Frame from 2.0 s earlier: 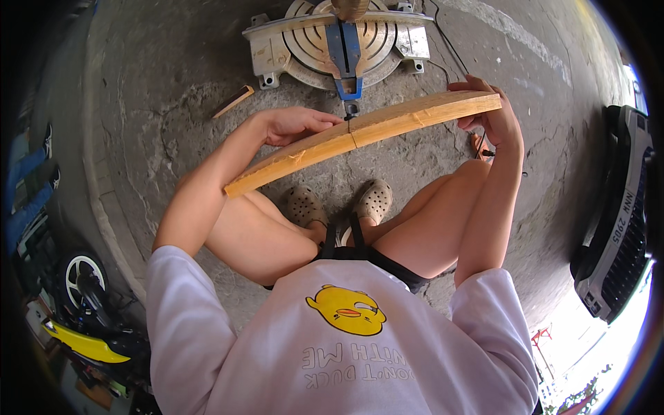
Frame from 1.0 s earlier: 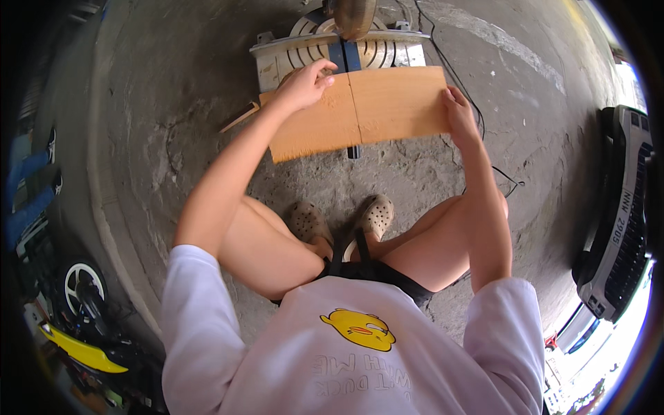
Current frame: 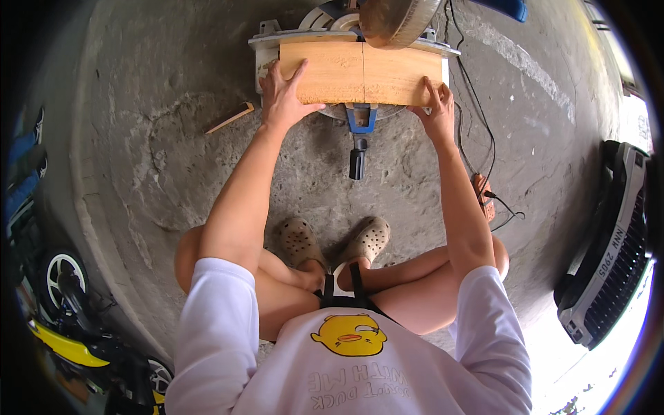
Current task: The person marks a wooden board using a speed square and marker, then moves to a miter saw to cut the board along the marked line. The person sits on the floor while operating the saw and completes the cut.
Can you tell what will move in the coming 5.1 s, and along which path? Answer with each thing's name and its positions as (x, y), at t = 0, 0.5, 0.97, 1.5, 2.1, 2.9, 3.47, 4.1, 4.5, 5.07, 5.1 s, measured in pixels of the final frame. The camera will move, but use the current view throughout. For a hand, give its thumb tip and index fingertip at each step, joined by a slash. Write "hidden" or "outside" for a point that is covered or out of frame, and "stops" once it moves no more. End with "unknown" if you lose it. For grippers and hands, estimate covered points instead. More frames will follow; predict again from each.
wooden board with marked line: (363, 73) (365, 72) (338, 69) (334, 68) (338, 71) (356, 83) (355, 85) (357, 82) (360, 86) (335, 74) (339, 75)
blue and silver miter saw: (394, 21) (417, 1) (350, 52) (345, 55) (343, 61) (379, 61) (375, 68) (379, 67) (385, 67) (420, 56) (420, 54)
left hand: (323, 106)/(310, 60) (332, 103)/(316, 56) (329, 104)/(313, 59) (329, 103)/(313, 59) (330, 105)/(315, 60) (312, 100)/(303, 62) (312, 104)/(301, 66) (312, 101)/(301, 68) (321, 101)/(321, 71) (326, 103)/(339, 76) (327, 103)/(340, 75)

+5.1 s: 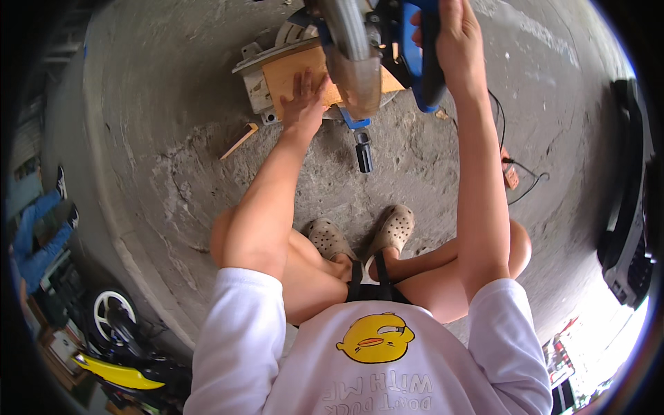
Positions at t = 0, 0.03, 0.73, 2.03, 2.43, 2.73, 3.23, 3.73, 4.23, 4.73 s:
wooden board with marked line: (324, 77) (327, 76) (344, 70) (330, 67) stops
blue and silver miter saw: (358, 47) (358, 45) (366, 10) (357, 41) (357, 45) (355, 46) (354, 49) stops
left hand: (323, 106)/(327, 77) (323, 105)/(329, 77) (326, 96)/(330, 68) stops

